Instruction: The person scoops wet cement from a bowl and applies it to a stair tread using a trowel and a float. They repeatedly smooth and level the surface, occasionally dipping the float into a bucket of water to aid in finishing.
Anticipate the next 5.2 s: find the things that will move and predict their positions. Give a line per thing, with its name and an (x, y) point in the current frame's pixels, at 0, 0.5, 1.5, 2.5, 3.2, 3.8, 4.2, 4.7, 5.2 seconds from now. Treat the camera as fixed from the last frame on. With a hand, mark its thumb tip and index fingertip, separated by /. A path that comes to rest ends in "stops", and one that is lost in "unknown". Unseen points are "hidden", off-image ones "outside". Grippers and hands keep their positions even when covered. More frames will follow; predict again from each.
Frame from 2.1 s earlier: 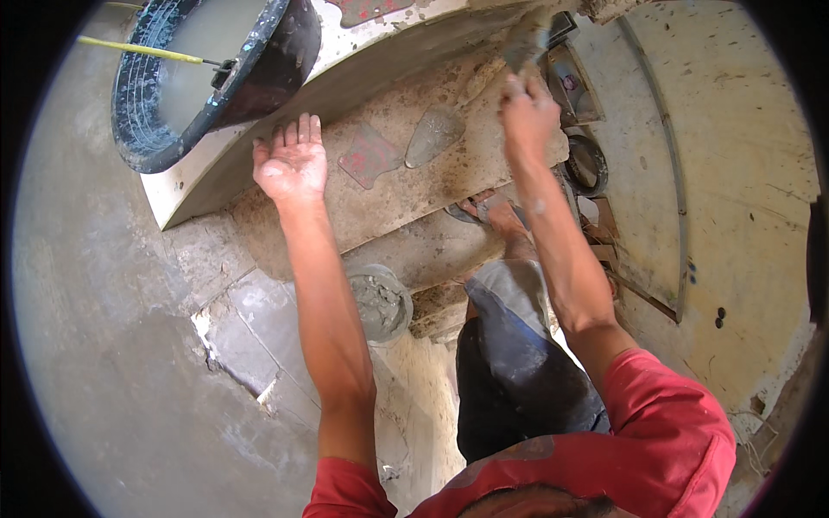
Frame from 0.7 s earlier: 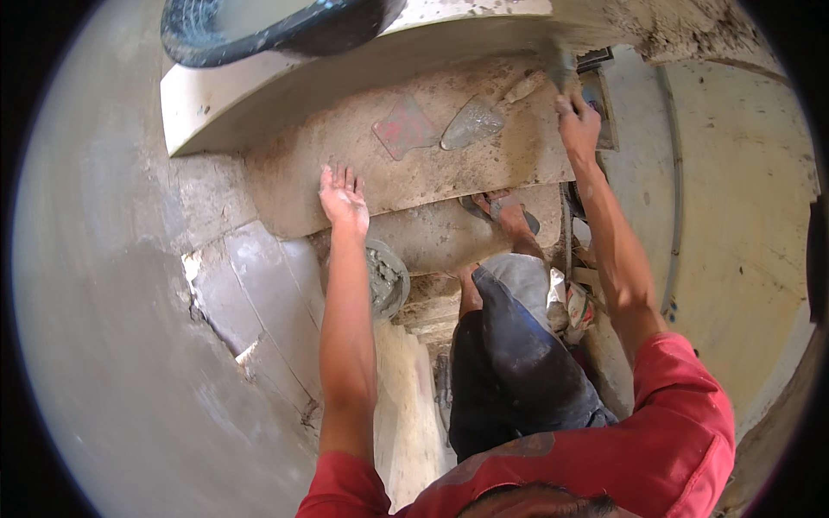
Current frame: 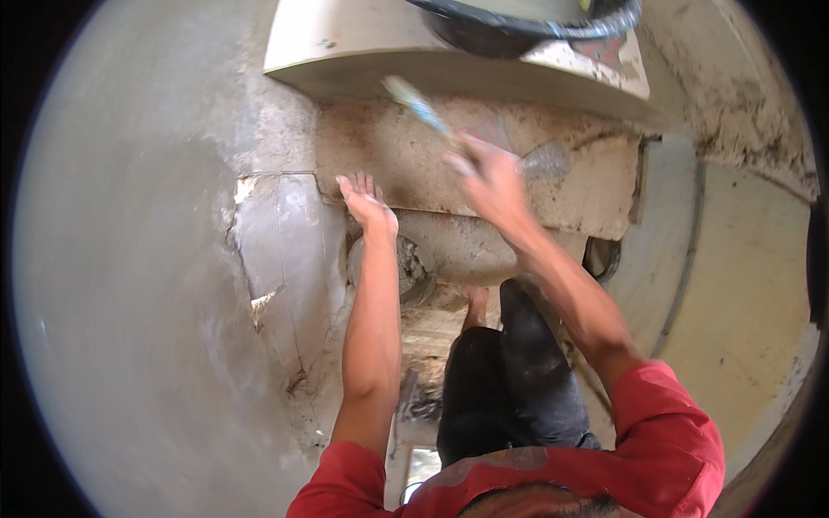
paintbrush with blue band: (425, 113) outside (357, 92) (339, 109) (711, 66) hidden hidden hidden hidden
red cement-smeared plastic float: (490, 135) (490, 135) (490, 135) (490, 135) (490, 135) (490, 135) (487, 148) (481, 178) (385, 172)
pointed trowel with wooden handle: (551, 159) (551, 159) (551, 159) (551, 159) (551, 159) (551, 159) (563, 161) (521, 179) (508, 148)
left hand: (336, 177)/(348, 174) (381, 156)/(391, 157) (321, 150)/(334, 146) (345, 168)/(360, 157) (392, 182)/(393, 182) (487, 158)/(459, 125) (480, 161)/(454, 144) (485, 187)/(466, 180) (374, 182)/(364, 184)
right hand: (451, 160)/(454, 136) outside (385, 123)/(383, 99) (354, 142)/(358, 125) (712, 120)/(717, 102) (594, 158)/(593, 143) (599, 161)/(592, 146) (551, 202)/(546, 183) (537, 172)/(533, 154)

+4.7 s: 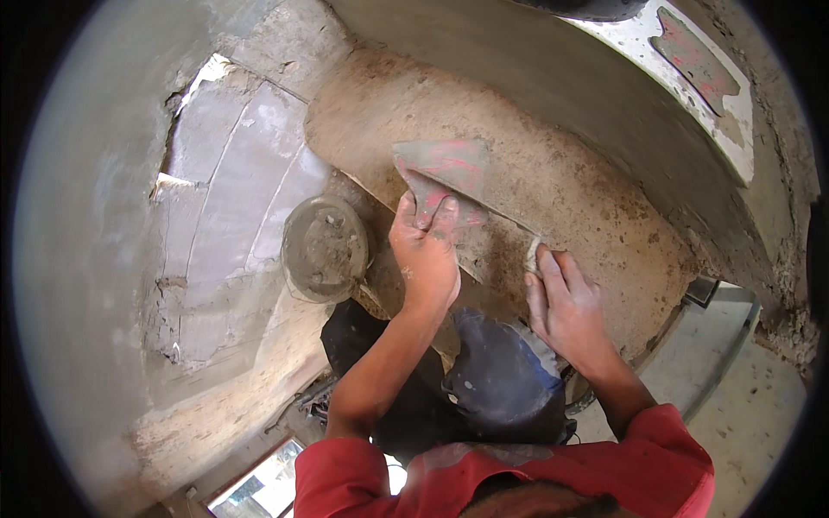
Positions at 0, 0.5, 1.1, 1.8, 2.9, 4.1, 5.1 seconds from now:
red cement-smeared plastic float: (443, 179) (339, 116) (338, 14) (570, 86) outside (673, 160) (497, 141)
pointed trowel with wooden handle: (508, 220) (523, 183) (513, 206) (513, 206) (513, 206) (513, 206) (509, 220)
left hand: (451, 202)/(436, 182) (332, 127)/(325, 126) (346, 20)/(328, 13) (586, 109)/(555, 73) (343, 1)/outside (658, 187)/(663, 144) (461, 143)/(458, 114)
right hand: (532, 277)/(540, 246) (545, 237)/(553, 212) (582, 257)/(596, 231) (623, 286)/(635, 265) (622, 307)/(634, 292) (617, 314)/(627, 293) (536, 250)/(552, 223)

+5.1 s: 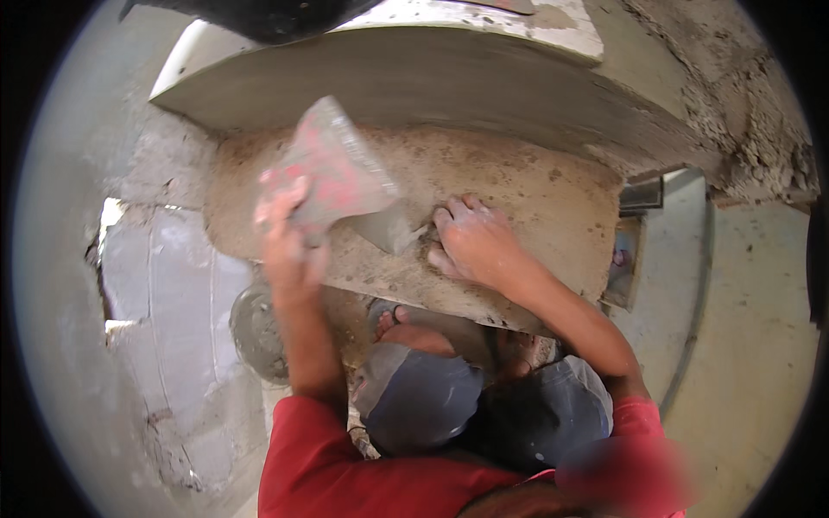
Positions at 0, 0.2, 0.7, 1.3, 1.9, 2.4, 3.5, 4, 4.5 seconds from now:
red cement-smeared plastic float: (333, 168) (315, 178) (411, 163) (482, 197) (476, 174) (448, 161) (409, 84) (456, 149) (442, 154)
pointed trowel with wooden handle: (395, 231) (441, 222) (535, 244) (638, 147) (620, 130) (667, 162) (630, 215) (568, 204) (585, 93)
left hand: (312, 186)/(302, 161) (286, 191)/(281, 171) (395, 168)/(401, 155) (465, 193)/(474, 184) (448, 174)/(451, 157) (418, 163)/(415, 147) (411, 112)/(398, 85) (441, 161)/(446, 141) (426, 161)/(434, 146)
right hand: (441, 244)/(445, 212) (503, 254)/(511, 222) (581, 281)/(587, 254) (627, 218)/(627, 197) (621, 201)/(629, 183) (653, 217)/(658, 204) (609, 262)/(616, 244) (599, 241)/(610, 217) (595, 170)/(606, 149)

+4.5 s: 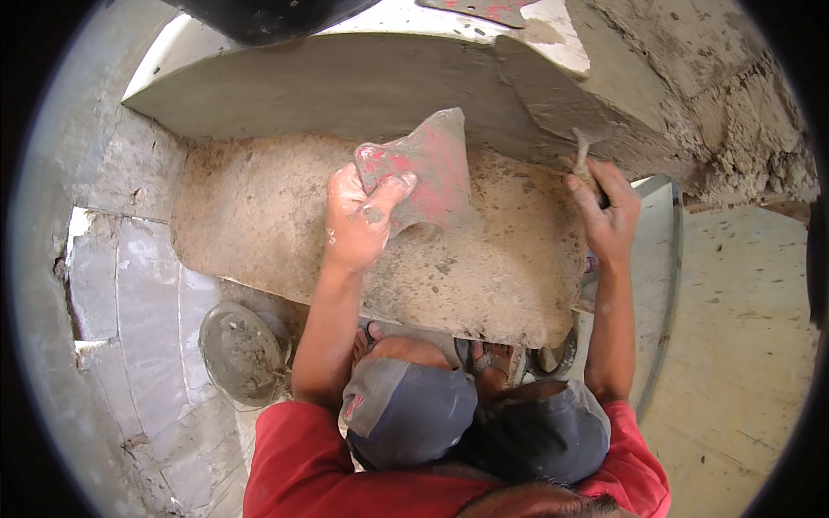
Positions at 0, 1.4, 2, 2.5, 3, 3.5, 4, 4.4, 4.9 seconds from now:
red cement-smeared plastic float: (421, 172) (422, 169) (499, 157) (577, 218) (579, 144) (545, 158) (436, 87) (391, 79) (440, 80)
pointed trowel with wooden handle: (563, 110) (601, 21) (484, 197) stops
left hand: (405, 179)/(413, 163) (403, 177)/(410, 165) (481, 198)/(496, 173) (335, 133)/(300, 73) (385, 111)/(391, 55) (366, 108)/(374, 59) (337, 104)/(341, 63) (322, 113)/(328, 73) (341, 130)/(353, 86)
right hand: (571, 186)/(582, 165) (706, 119)/(709, 79) (524, 212)/(519, 202) (609, 219)/(587, 204) (576, 168)/(584, 135) (532, 155)/(566, 150) (436, 125)/(471, 95) (373, 127)/(400, 98) outside

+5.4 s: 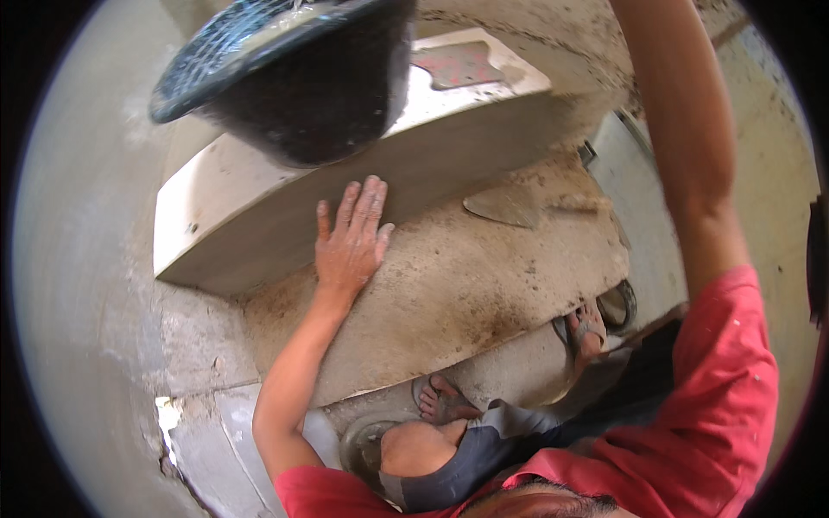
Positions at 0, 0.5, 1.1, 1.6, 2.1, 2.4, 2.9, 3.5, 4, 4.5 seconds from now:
red cement-smeared plastic float: (496, 128) (521, 117) (435, 163) (438, 165) (444, 176) (491, 168) (485, 135) (422, 197) (425, 172) (451, 176)
left hand: (389, 227)/(381, 184) (381, 210)/(380, 168) (368, 209)/(366, 168) (364, 212)/(364, 171) (372, 203)/(380, 164) (370, 202)/(381, 162) (364, 207)/(379, 165) (353, 213)/(365, 169) (349, 216)/(355, 180) (346, 220)/(347, 185)
right hand: outside (498, 144)/(516, 123) (448, 185)/(470, 149) (446, 199)/(469, 154) (458, 206)/(476, 172) (475, 188)/(491, 166) (475, 155)/(504, 123) (442, 212)/(448, 174) (431, 201)/(449, 159) (462, 198)/(468, 159)

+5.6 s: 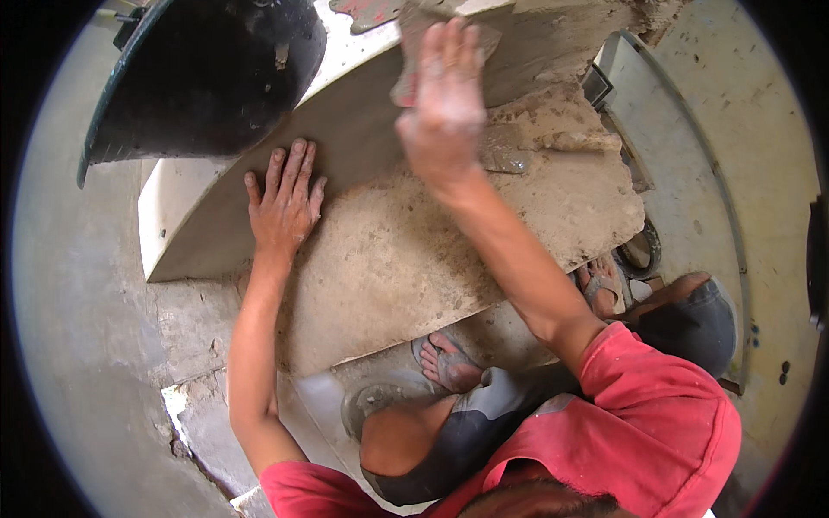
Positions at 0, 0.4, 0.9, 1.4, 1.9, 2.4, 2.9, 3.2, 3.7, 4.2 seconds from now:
red cement-smeared plastic float: (434, 45) (508, 53) (509, 42) (486, 36) hidden outside (404, 102) (385, 144) (425, 85) (281, 177)
left hand: (318, 181)/(309, 147) (314, 184)/(305, 149) (313, 184)/(304, 151) (304, 192)/(297, 161) (371, 166)/(373, 127) (390, 159)/(390, 114) (359, 193)/(356, 153) (251, 213)/(225, 194) (224, 233)/(194, 213) (238, 272)/(209, 253)
right hand: (436, 92)/(443, 37) (476, 107)/(497, 56) (472, 96)/(497, 41) (451, 83)/(470, 32) outside (203, 1)/(218, 2) outside (422, 156)/(378, 167) (454, 122)/(409, 115) (318, 186)/(285, 193)

